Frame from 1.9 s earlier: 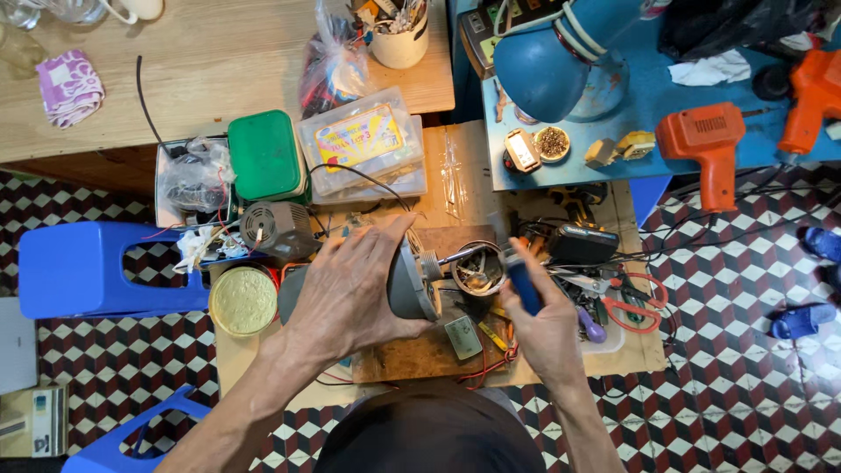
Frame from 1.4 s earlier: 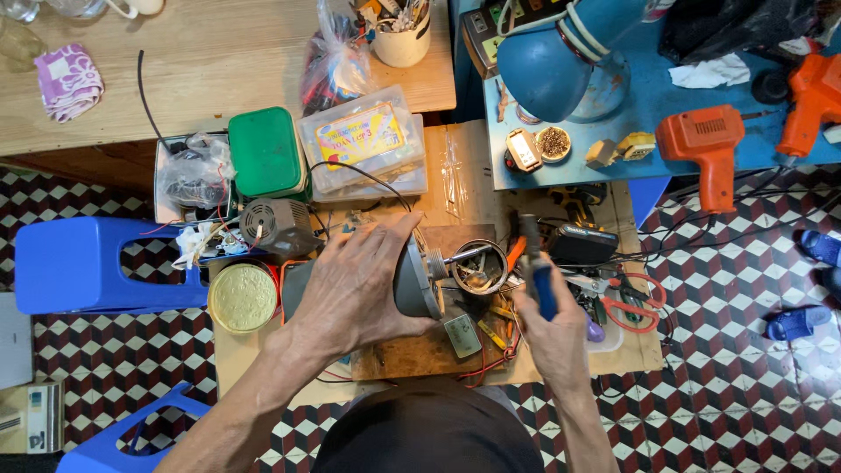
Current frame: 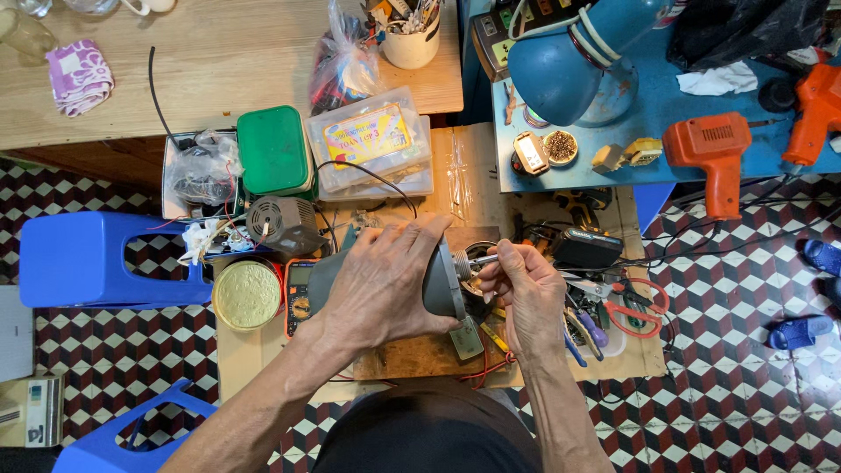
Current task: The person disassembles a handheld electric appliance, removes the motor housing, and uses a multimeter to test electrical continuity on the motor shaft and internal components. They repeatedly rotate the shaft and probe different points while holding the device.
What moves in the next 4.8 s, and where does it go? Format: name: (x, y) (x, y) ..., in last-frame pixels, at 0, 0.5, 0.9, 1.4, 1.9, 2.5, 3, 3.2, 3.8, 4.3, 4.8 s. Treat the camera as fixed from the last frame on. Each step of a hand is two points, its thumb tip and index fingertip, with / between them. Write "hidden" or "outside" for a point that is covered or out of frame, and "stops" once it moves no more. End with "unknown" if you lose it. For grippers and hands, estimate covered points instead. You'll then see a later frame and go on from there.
grey fan motor housing with shaft and cord: (432, 284) (432, 284) (430, 284) (425, 283) (420, 283) (422, 283) (426, 287) (426, 284) (435, 282) (418, 285) (414, 283)
small grey-green switch box: (467, 342) (467, 342) (467, 342) (467, 342) (467, 342) (467, 342) (467, 342) (467, 342) (497, 353) (481, 359) (474, 357)
left hand: (453, 330)/(438, 213) (449, 329)/(440, 214) (450, 331)/(436, 215) (446, 331)/(433, 214) (442, 334)/(434, 215) (443, 337)/(436, 215) (447, 333)/(440, 213) (449, 334)/(442, 210) (457, 337)/(453, 210) (441, 338)/(437, 211) (431, 337)/(426, 208)
right hand: (509, 246)/(497, 256) (505, 250)/(494, 257) (509, 247)/(495, 261) (503, 245)/(495, 266) (498, 258)/(490, 278) (536, 238)/(535, 306) (475, 324)/(488, 340) (449, 344)/(479, 327) (484, 343)/(485, 337) (479, 334)/(476, 339) (473, 333)/(473, 338)

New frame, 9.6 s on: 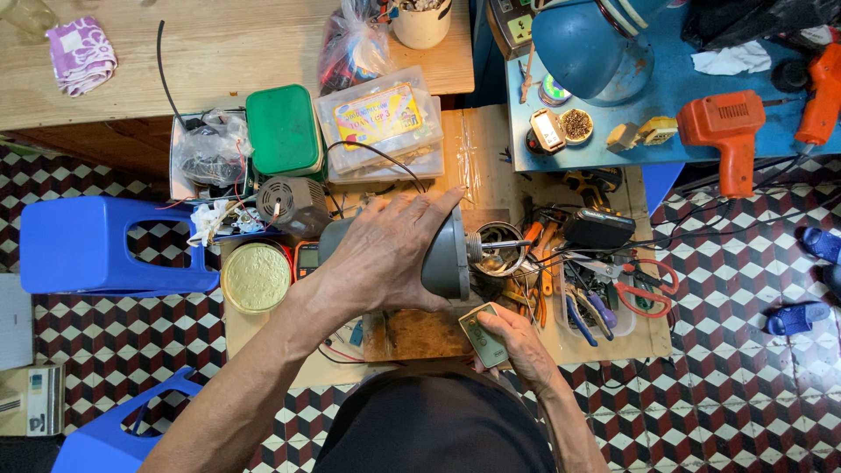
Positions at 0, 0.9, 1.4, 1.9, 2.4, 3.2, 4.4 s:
right hand: (483, 313)/(476, 328) (483, 312)/(474, 325) (505, 299)/(476, 322) (510, 296)/(478, 316) (508, 295)/(477, 314) (491, 301)/(477, 312) (484, 305)/(471, 317)

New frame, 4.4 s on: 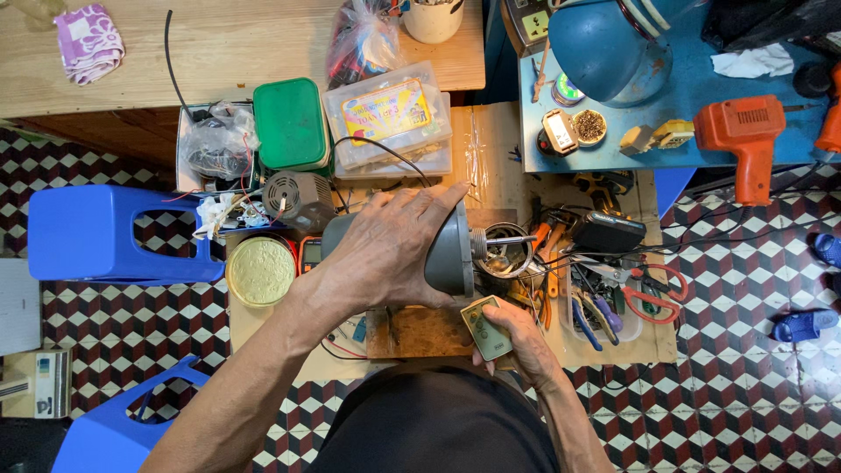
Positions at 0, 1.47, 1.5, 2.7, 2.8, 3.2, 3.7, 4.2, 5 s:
right hand: (489, 307)/(476, 318) (487, 309)/(476, 321) (487, 309)/(476, 321) (489, 309)/(473, 316) (488, 311)/(473, 316) (480, 319)/(472, 316) (477, 324)/(471, 317) (476, 325)/(471, 320) (491, 308)/(475, 317)

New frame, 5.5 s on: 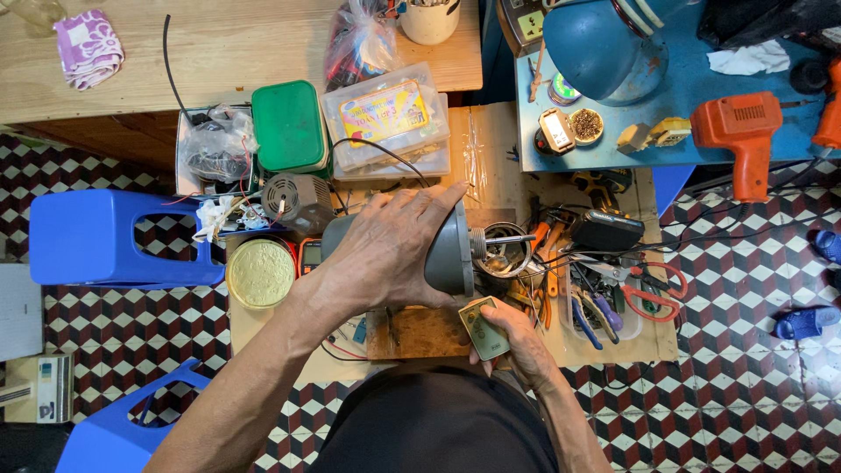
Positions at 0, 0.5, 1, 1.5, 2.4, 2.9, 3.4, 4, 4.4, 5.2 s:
grey fan motor housing with shaft and cord: (439, 259) (439, 259) (440, 260) (440, 260) (437, 259) (434, 251) (454, 237) (532, 250) (596, 284) (596, 288)
small grey-green switch box: (485, 328) (486, 329) (487, 330) (487, 330) (483, 330) (461, 321) (471, 289) hidden hidden hidden
left hand: (463, 314)/(458, 181) (461, 314)/(456, 182) (463, 315)/(456, 182) (463, 317)/(458, 183) (462, 318)/(456, 182) (456, 308)/(445, 172) (461, 288)/(440, 159) (415, 279)/(342, 146) (402, 398)/(356, 273) (439, 409)/(397, 286)
right hand: (488, 307)/(473, 315) (489, 308)/(474, 315) (490, 308)/(473, 315) (490, 309)/(474, 316) (485, 309)/(472, 317) (450, 299)/(453, 311) (422, 267)/(425, 247) (458, 256)/(464, 236) (494, 279)/(493, 272) (509, 298)/(517, 280)

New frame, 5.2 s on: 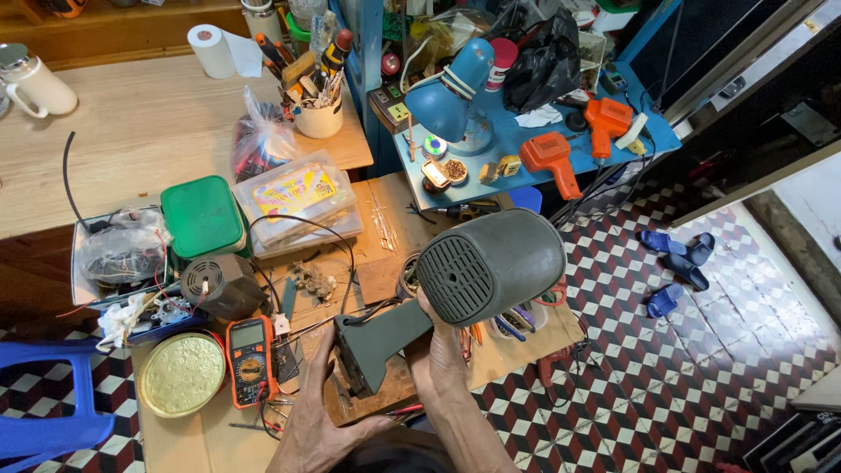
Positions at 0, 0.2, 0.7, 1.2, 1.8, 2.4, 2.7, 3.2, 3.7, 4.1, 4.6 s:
grey fan motor housing with shaft and cord: (480, 273) (482, 268) (493, 282) (489, 292) (488, 296) (535, 332) (550, 330) (546, 321) (538, 319) (537, 315) (534, 312)
left hand: (390, 417)/(329, 320) (361, 387)/(329, 326) (335, 328)/(347, 315) (388, 347)/(388, 342) (379, 337)/(387, 313) (401, 323)/(419, 334) (426, 330)/(437, 326) (427, 326)/(436, 320) (419, 315)/(434, 325) (413, 309)/(430, 320) (422, 317)/(433, 314)
right hand: (422, 297)/(426, 289) (425, 297)/(426, 290) (428, 303)/(423, 302) (427, 319)/(425, 315) (429, 325)/(423, 321) (468, 350)/(465, 343) (489, 350)/(481, 347) (484, 338)/(480, 335) (480, 337)/(474, 337) stops

